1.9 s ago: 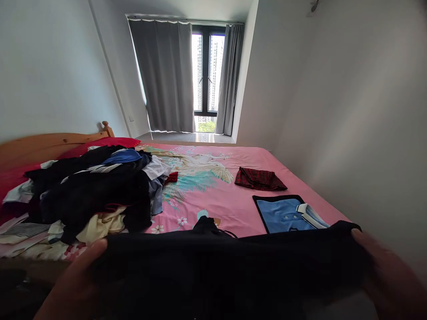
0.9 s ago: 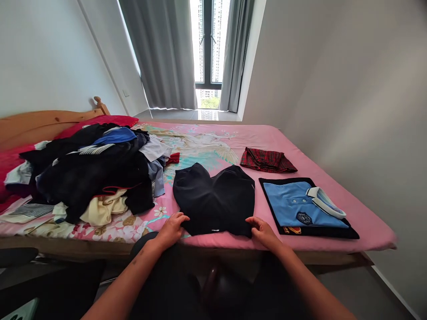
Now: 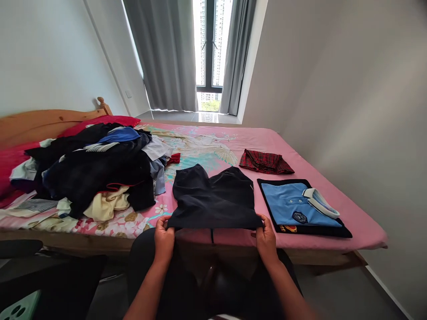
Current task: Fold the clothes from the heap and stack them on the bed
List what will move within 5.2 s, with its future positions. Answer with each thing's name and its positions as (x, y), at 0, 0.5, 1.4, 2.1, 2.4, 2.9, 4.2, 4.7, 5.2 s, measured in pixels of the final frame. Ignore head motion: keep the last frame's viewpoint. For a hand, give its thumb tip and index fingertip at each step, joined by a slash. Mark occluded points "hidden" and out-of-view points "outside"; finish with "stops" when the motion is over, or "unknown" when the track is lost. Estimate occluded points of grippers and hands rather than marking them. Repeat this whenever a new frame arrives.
black shorts with grey piping: (213, 201) (218, 212) (217, 218) (221, 183) (222, 185) (211, 144) (212, 196) (199, 198) (196, 199)
left hand: (176, 224)/(173, 216) (164, 241)/(169, 226) (179, 250)/(181, 247) (140, 163)/(144, 150) (138, 142)/(136, 142) (154, 97)/(152, 99) (240, 245)/(230, 220) unknown
right hand: (257, 224)/(255, 214) (275, 235)/(274, 219) (261, 239)/(259, 224) (307, 168)/(296, 152) (312, 132)/(300, 135) (281, 106)/(274, 108) (236, 199)/(238, 201) (193, 237)/(191, 230) (191, 239)/(187, 228)

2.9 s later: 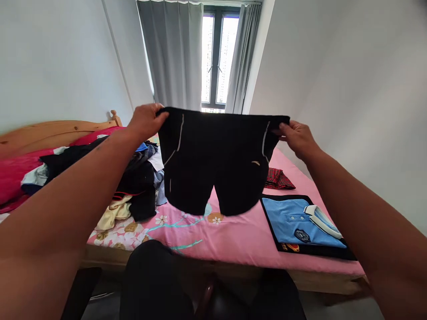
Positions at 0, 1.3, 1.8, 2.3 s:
black shorts with grey piping: (215, 158) (214, 208) (201, 209) (198, 210)
left hand: (168, 117)/(166, 118) (241, 262)/(231, 234) unknown
right hand: (279, 126)/(273, 128) (238, 212)/(240, 214) (193, 250)/(191, 243) (191, 252)/(187, 240)

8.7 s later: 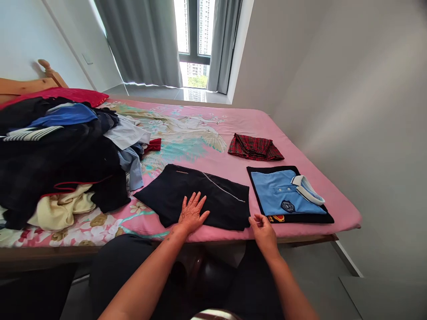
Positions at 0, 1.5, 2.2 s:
black shorts with grey piping: (199, 196) (217, 212) (184, 209)
left hand: (208, 212)/(206, 197) (223, 224)/(221, 210) (182, 250)/(188, 246)
right hand: (249, 218)/(253, 217) (253, 210)/(250, 203) (211, 203)/(217, 198)

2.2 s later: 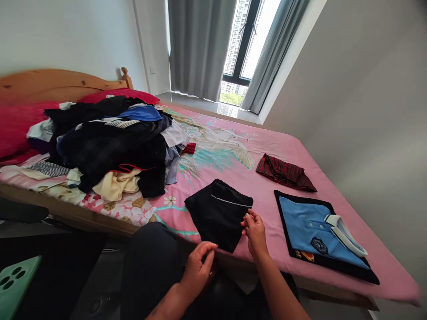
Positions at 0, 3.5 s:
black shorts with grey piping: (219, 212) (239, 220)
left hand: (213, 250)/(218, 248) (228, 227)/(228, 220)
right hand: (244, 213)/(248, 210) (267, 223)/(254, 221)

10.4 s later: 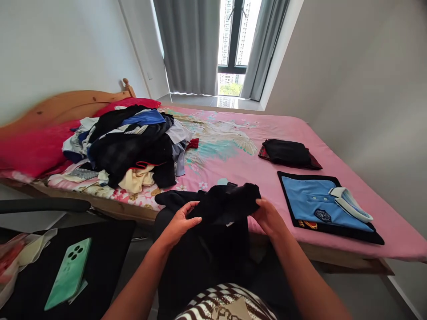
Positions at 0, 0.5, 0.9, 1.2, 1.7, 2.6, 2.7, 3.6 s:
black trousers with white label: (220, 209) (230, 230) (226, 234) (222, 233) (219, 232) hidden hidden (229, 172)
left hand: (203, 217)/(203, 203) (191, 214)/(193, 212) (189, 219)/(187, 220) (188, 223)/(183, 226) (177, 222)/(178, 227) (178, 227)/(176, 232) (182, 227)/(180, 231) (201, 130)/(204, 124)
right hand: (256, 200)/(252, 198) (266, 239)/(255, 227) (259, 245)/(250, 233) (252, 247)/(247, 236) (248, 251)/(250, 256) unknown

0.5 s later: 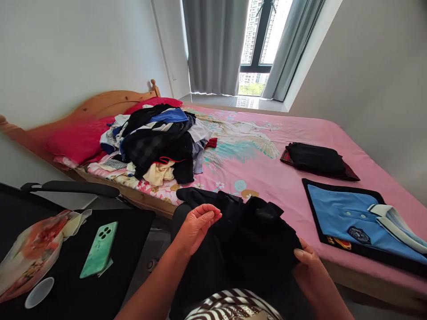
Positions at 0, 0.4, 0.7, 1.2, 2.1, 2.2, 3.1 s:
black trousers with white label: (250, 233) (247, 236) (243, 235) (239, 234) hidden hidden (255, 173)
left hand: (214, 211)/(215, 209) (212, 216)/(209, 217) (211, 220)/(206, 222) (200, 217)/(201, 222) (201, 223)/(199, 227) (205, 223)/(202, 226) (228, 128)/(230, 122)
right hand: (293, 249)/(279, 234) (284, 255)/(273, 240) (277, 255)/(271, 242) (273, 259)/(274, 264) unknown

